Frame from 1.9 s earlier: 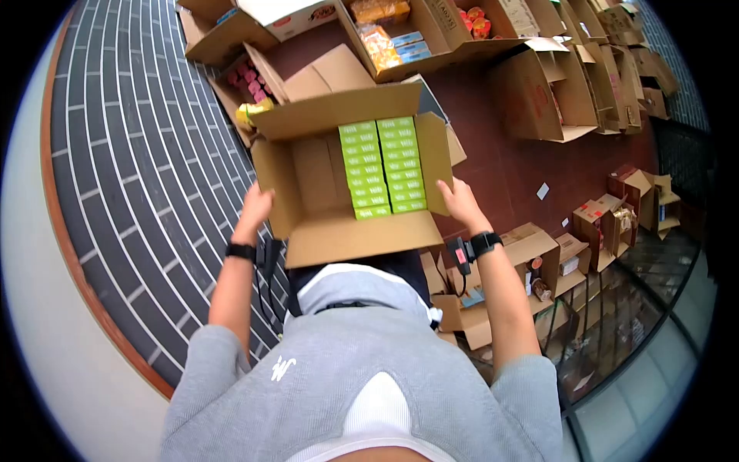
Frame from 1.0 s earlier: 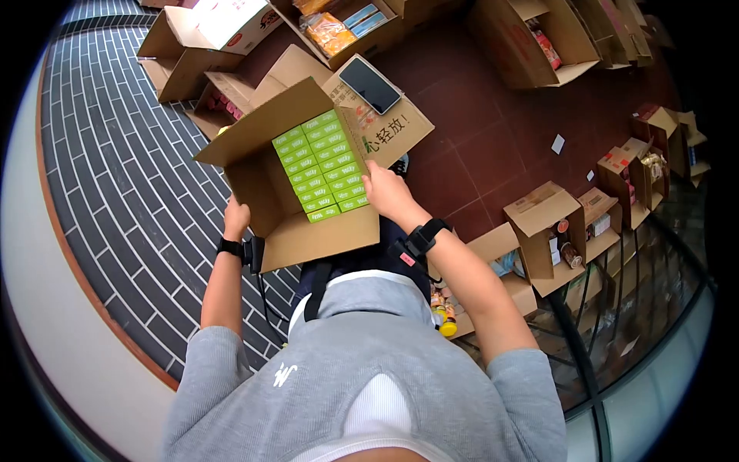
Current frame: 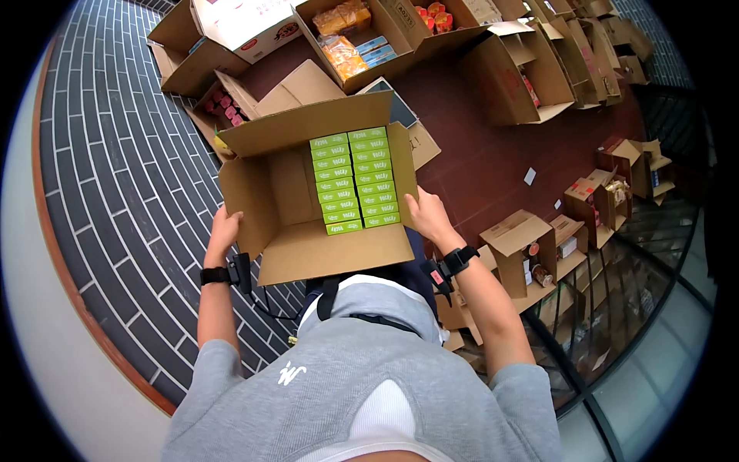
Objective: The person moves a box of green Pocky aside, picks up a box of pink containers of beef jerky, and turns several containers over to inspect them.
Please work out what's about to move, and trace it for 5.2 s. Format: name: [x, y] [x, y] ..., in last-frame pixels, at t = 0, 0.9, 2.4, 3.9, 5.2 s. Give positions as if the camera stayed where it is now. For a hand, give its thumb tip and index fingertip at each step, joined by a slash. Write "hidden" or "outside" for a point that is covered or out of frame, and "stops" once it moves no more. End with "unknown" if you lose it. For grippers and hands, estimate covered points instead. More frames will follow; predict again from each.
cardboard box of green Pocky packs: [320, 187] [530, 244] [623, 214] [588, 201] [565, 213]
left hand: [239, 211]/[240, 198] [475, 221]/[475, 208] [633, 169]/[631, 163] [608, 188]/[607, 187] [585, 205]/[586, 210]
right hand: [408, 193]/[407, 184] [565, 283]/[562, 275] [607, 267]/[599, 269] [579, 215]/[572, 215] [549, 224]/[542, 225]

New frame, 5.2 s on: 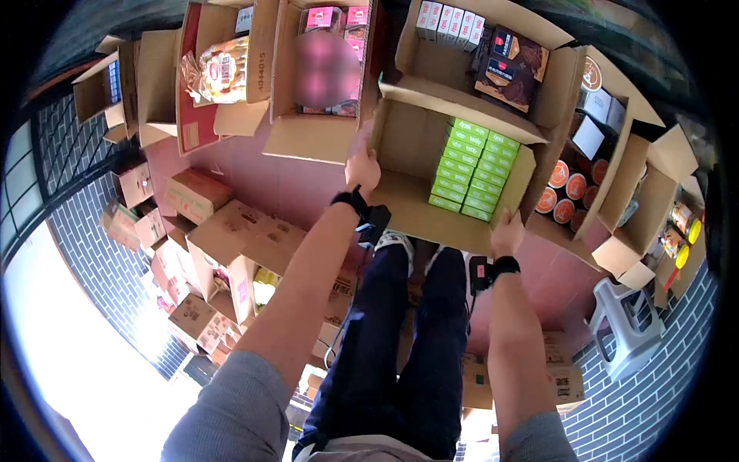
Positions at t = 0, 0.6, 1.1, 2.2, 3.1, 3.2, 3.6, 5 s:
cardboard box of pink jerky containers: [326, 69] [326, 69] [326, 69] [310, 89] [295, 182] [297, 185] [304, 189] [337, 393]
clear beef jerky container with pink label: hidden hidden hidden hidden [307, 141] [309, 144] [309, 145] [426, 372]
left hand: [373, 151]/[370, 124] [387, 145]/[380, 126] [394, 166]/[387, 149] [319, 141]/[328, 141] [315, 246]/[321, 245] [313, 246]/[320, 245] [310, 240]/[318, 243] [245, 314]/[245, 302]
right hand: [508, 205]/[514, 204] [507, 200]/[513, 199] [493, 195]/[501, 182] [376, 117]/[381, 107] [334, 124]/[337, 92] [333, 134]/[339, 109] [330, 124]/[341, 116] [488, 418]/[506, 401]

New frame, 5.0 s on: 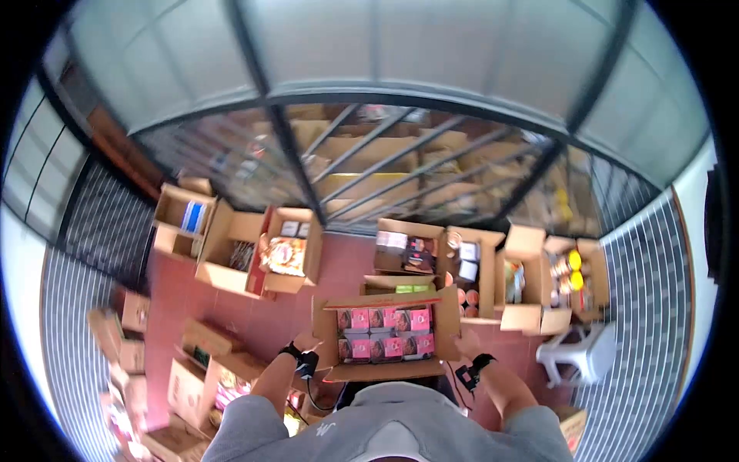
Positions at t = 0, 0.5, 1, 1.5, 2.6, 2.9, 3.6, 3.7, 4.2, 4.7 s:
cardboard box of pink jerky containers: [385, 334] [483, 347] [552, 366] [582, 371] [609, 434] [607, 440] [596, 445] [597, 446] [596, 451] [592, 451]
clear beef jerky container with pink label: [413, 320] [508, 350] [561, 385] [580, 394] [601, 453] [599, 458] [590, 460] stops
left hand: [324, 339]/[318, 341] [431, 313]/[422, 312] [544, 314]/[537, 311] [591, 319]/[587, 313] [627, 394]/[624, 392] [618, 404]/[615, 401] [607, 413]/[603, 412] [610, 415]/[606, 413] [612, 440]/[615, 438] [606, 445]/[605, 443]
right hand: [451, 333]/[455, 330] [524, 380]/[524, 386] [550, 420]/[545, 424] [558, 427]/[553, 430] outside outside outside outside outside outside

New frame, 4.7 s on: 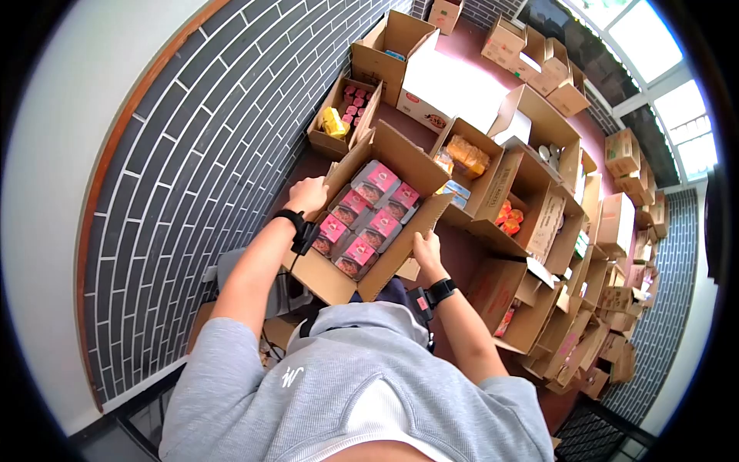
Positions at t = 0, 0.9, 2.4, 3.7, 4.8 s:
cardboard box of pink jerky containers: [367, 217] [357, 215] [353, 209] [353, 209] [349, 214]
clear beef jerky container with pink label: [375, 182] [351, 178] [363, 182] [351, 181] [318, 189]
left hand: [327, 185]/[322, 182] [295, 250]/[288, 237] [295, 212]/[296, 202] [274, 212]/[282, 216] [272, 219]/[279, 194]
right hand: [416, 230]/[414, 228] [404, 227]/[404, 228] [407, 327]/[405, 320] [364, 305]/[370, 300] [338, 300]/[340, 293]

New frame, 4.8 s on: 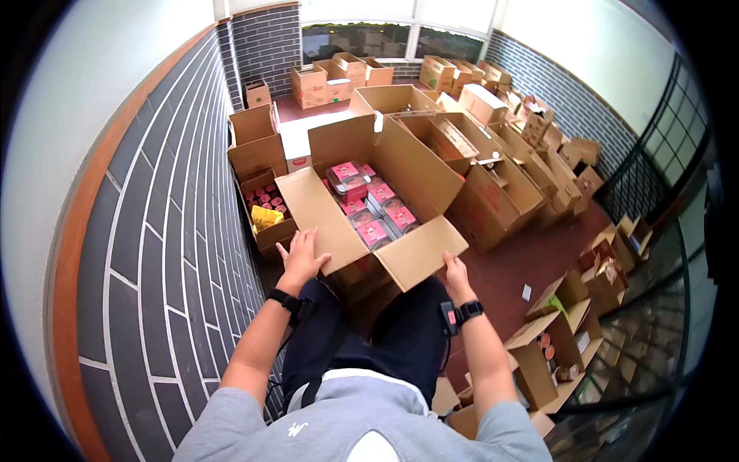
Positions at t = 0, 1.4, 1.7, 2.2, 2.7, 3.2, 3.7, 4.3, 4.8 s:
clear beef jerky container with pink label: [346, 180] [344, 175] [345, 173] [385, 185] [389, 187] [379, 194] [377, 199] [383, 196] [384, 189]
left hand: [328, 256]/[313, 227] [339, 245]/[322, 226] [335, 243]/[321, 227] [352, 221]/[338, 216] [290, 241]/[287, 237] [248, 208]/[248, 206] [239, 148]/[240, 154] [337, 126]/[344, 129] [375, 97]/[363, 108]
right hand: [445, 250]/[438, 250] [338, 194]/[355, 169] [340, 188]/[356, 170] [400, 180]/[396, 181] [406, 185]/[401, 188] [394, 188]/[389, 188] [387, 191]/[388, 191] [399, 190]/[394, 187] [399, 186]/[395, 182]

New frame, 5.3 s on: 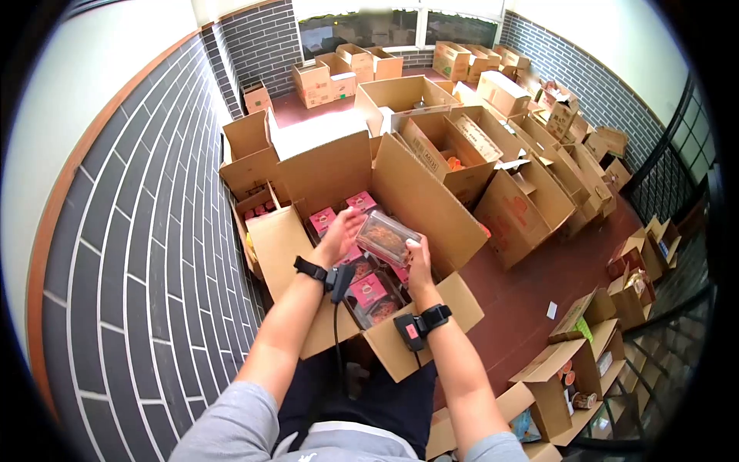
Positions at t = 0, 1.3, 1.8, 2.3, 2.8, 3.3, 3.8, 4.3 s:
clear beef jerky container with pink label: [388, 238] [376, 221] stops
left hand: [349, 205]/[360, 207] [345, 205]/[356, 203] [348, 207]/[361, 199] [358, 216]/[360, 197] [351, 215]/[354, 193] [354, 217]/[360, 197] [354, 210]/[360, 199] [353, 211]/[360, 199]
right hand: [408, 238]/[406, 231] [403, 206]/[386, 203] [408, 205]/[389, 200] [408, 206]/[396, 200] [396, 207]/[388, 200] stops

